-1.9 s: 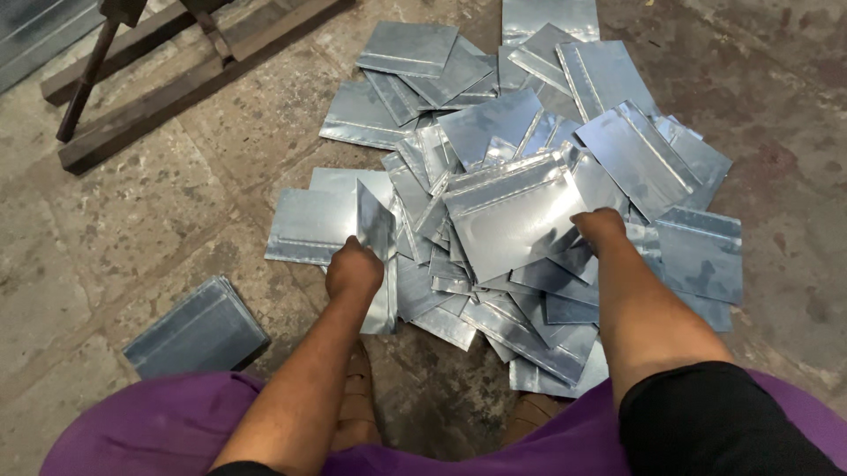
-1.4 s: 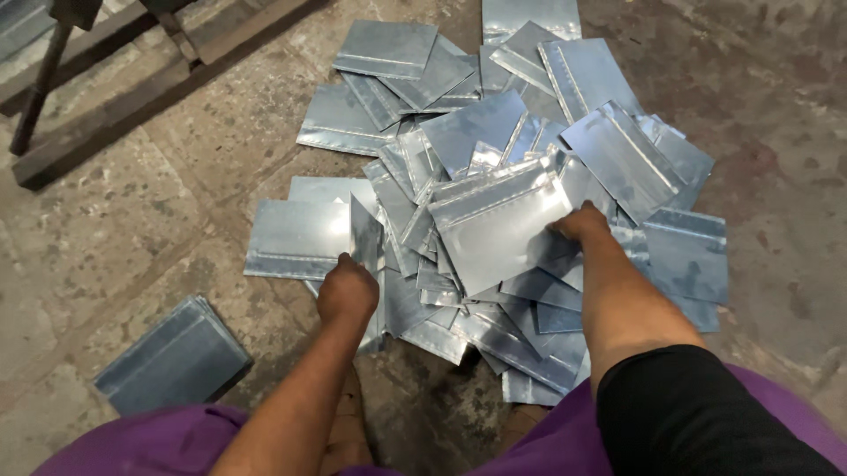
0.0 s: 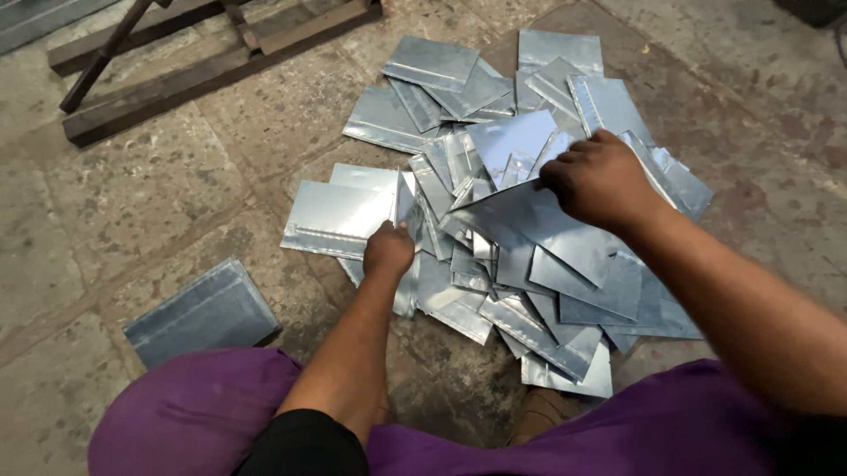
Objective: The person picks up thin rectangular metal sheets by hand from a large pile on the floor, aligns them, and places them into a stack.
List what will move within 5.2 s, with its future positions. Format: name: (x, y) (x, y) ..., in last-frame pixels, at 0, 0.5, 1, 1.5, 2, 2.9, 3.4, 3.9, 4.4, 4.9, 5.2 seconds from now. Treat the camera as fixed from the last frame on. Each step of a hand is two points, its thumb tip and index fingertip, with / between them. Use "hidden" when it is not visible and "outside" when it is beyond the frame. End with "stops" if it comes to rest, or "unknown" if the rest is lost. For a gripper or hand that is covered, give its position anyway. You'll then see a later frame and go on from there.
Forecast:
bunch of metal sheets: (405, 238) (398, 250) (403, 239) (403, 248) (399, 250) (407, 256) (411, 257) (409, 250) (421, 274) (424, 254) (418, 263)
shiny metal sheet: (529, 222) (444, 235) (463, 230) (461, 241) (427, 254) hidden hidden hidden hidden hidden hidden
ribbed metal sheet: (589, 238) (589, 238) (589, 238) (589, 238) (589, 238) (583, 225) (579, 218) (556, 175) (549, 142) (470, 232) (444, 256)
left hand: (403, 224)/(396, 234) (385, 225)/(385, 232) (403, 227)/(395, 229) (396, 236)/(391, 233) (399, 219)/(392, 238) (398, 246)/(386, 238) (406, 244)/(384, 230) (402, 239)/(384, 223) (395, 255)/(418, 253) (416, 248)/(408, 204) (403, 220)/(406, 234)
right hand: (550, 186)/(552, 183) (473, 274)/(460, 268) (493, 248)/(508, 186) (475, 240)/(485, 237) (426, 257)/(433, 253) (609, 237)/(617, 249) (594, 234)/(607, 251) (572, 181)/(576, 177) (568, 135)/(580, 126) (471, 226)/(471, 216) (442, 237)/(446, 237)

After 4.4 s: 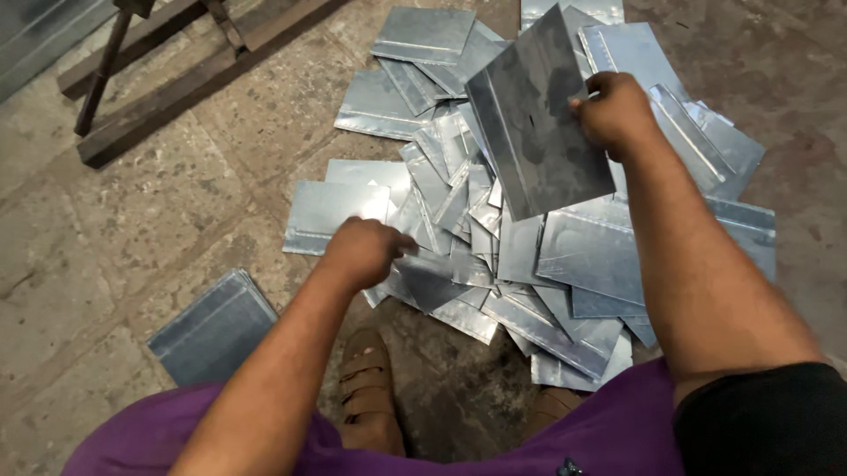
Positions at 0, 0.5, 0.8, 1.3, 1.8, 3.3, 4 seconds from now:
bunch of metal sheets: (413, 275) (417, 252) (415, 260) (404, 254) (405, 261) (406, 249) (405, 256)
ribbed metal sheet: (540, 119) (455, 231) (423, 264) hidden hidden hidden hidden
ribbed metal sheet: (593, 249) (593, 249) (593, 249) (593, 249) (608, 240) (545, 201) hidden
left hand: (383, 258)/(409, 253) (408, 246)/(396, 200) (392, 218)/(403, 229) (392, 245)/(387, 230) (396, 252)/(377, 239) (400, 235)/(389, 227) (396, 243)/(376, 227)
right hand: (571, 103)/(587, 89) (469, 215)/(470, 203) (436, 232)/(443, 230) (536, 203)/(549, 187) (576, 269)/(598, 202) (584, 197)/(604, 183) (584, 223)/(592, 224)

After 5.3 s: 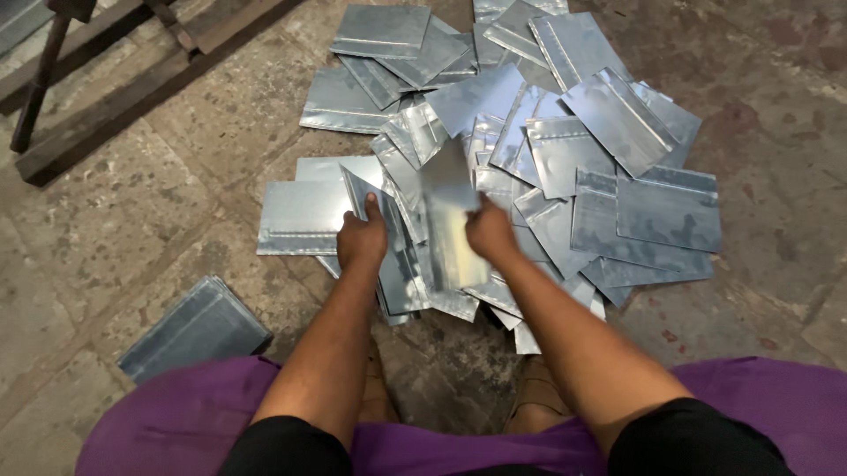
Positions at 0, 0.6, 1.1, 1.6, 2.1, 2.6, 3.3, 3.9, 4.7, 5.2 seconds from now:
bunch of metal sheets: (389, 245) (383, 250) (376, 260) (375, 263) (389, 253) (394, 239) (395, 239) (396, 242) (390, 246) (384, 253)
pair of bluish metal sheets: (667, 209) (667, 209) (674, 209) (682, 196) (723, 158) (514, 186) (522, 183) (524, 198) (393, 247) hidden
left hand: (371, 195)/(354, 221) (377, 234)/(345, 220) (369, 238)/(336, 229) (367, 240)/(340, 234) (383, 229)/(353, 219) (386, 226)/(365, 218) (389, 230)/(366, 221) (391, 228)/(365, 216) (390, 202)/(365, 223) (379, 239)/(348, 227)
right hand: (468, 211)/(480, 189) (593, 217)/(594, 217) (636, 237)/(633, 239) (675, 215)/(676, 218) (743, 173)/(762, 156) (546, 185)/(544, 164) (557, 169)/(560, 162) (560, 190)/(553, 158) (406, 214)/(400, 218) (623, 205)/(620, 211)

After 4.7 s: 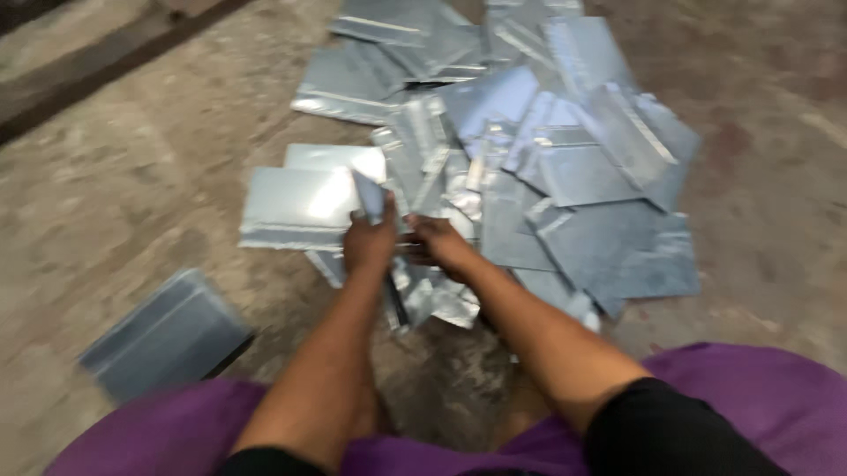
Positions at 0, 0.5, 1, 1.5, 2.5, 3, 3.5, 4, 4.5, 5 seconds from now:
bunch of metal sheets: (386, 245) (379, 251) (376, 266) (373, 269) (376, 268) (374, 269) (375, 268) (376, 270) (390, 245) (385, 242)
ribbed silver metal sheet: (633, 136) (633, 136) (626, 133) (621, 133) (575, 199) (582, 189) (585, 178) (604, 163) (523, 161) (423, 234)
shiny metal sheet: (582, 168) (582, 168) (582, 168) (579, 169) (578, 158) (587, 161) (590, 156) (600, 154) (508, 177) (409, 242)
left hand: (391, 200)/(361, 218) (376, 237)/(343, 222) (368, 240)/(343, 231) (364, 246)/(342, 239) (367, 244)/(343, 236) (365, 243)/(340, 236) (366, 241)/(341, 233) (367, 241)/(334, 229) (382, 226)/(350, 217) (381, 190)/(361, 216)
right hand: (409, 214)/(400, 217) (618, 216)/(613, 221) (641, 191)/(640, 196) (639, 187)/(637, 190) (644, 197)/(652, 184) (648, 211)/(657, 210) (635, 197)/(635, 204) (644, 168)/(642, 163) (549, 112)/(559, 109) (402, 183)/(417, 172)

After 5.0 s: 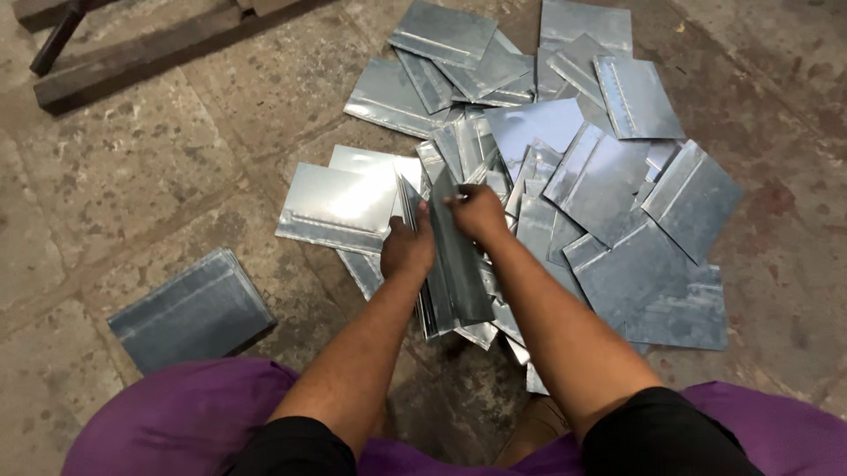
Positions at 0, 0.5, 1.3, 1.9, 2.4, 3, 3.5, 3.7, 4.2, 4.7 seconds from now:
bunch of metal sheets: (418, 254) (416, 264) (404, 263) (396, 273) (399, 266) (407, 256) (402, 261) (402, 262) (406, 258) (404, 266)
ribbed metal sheet: (600, 182) (600, 182) (600, 182) (593, 187) (610, 149) (420, 257) hidden hidden hidden hidden
blue-grey metal sheet: (629, 278) (629, 278) (629, 278) (629, 278) (629, 278) (629, 278) (629, 269) (625, 264) (620, 194) (428, 278)
left hand: (424, 203)/(398, 225) (421, 249)/(389, 225) (408, 255)/(382, 237) (396, 258)/(377, 249) (398, 252)/(371, 236) (417, 218)/(382, 235) (401, 244)/(377, 239) (399, 245)/(377, 240) (406, 217)/(374, 227) (408, 216)/(368, 230)
right hand: (444, 198)/(459, 189) (419, 258)/(425, 249) (436, 240)/(438, 231) (613, 211)/(623, 221) (620, 167)/(617, 158) (422, 268)/(425, 254) (634, 294)/(630, 303) (635, 280)/(625, 291) (617, 208)/(620, 200) (423, 263)/(427, 258)

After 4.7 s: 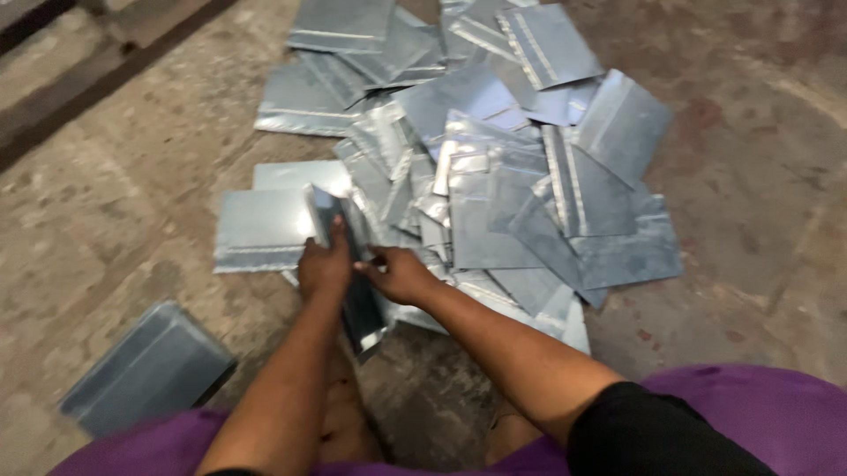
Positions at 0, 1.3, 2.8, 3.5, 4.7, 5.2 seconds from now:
bunch of metal sheets: (349, 271) (331, 291) (339, 276) (333, 284) (326, 285) (324, 286)
left hand: (339, 220)/(307, 243) (316, 273)/(300, 270) (328, 251)/(299, 249) (319, 265)/(300, 264) (316, 268)/(297, 265) (313, 271)/(294, 268)
right hand: (364, 264)/(371, 257) (635, 163)/(637, 173) (555, 193)/(562, 197) (606, 208)/(649, 219) (637, 200)/(646, 225) (640, 193)/(641, 210)

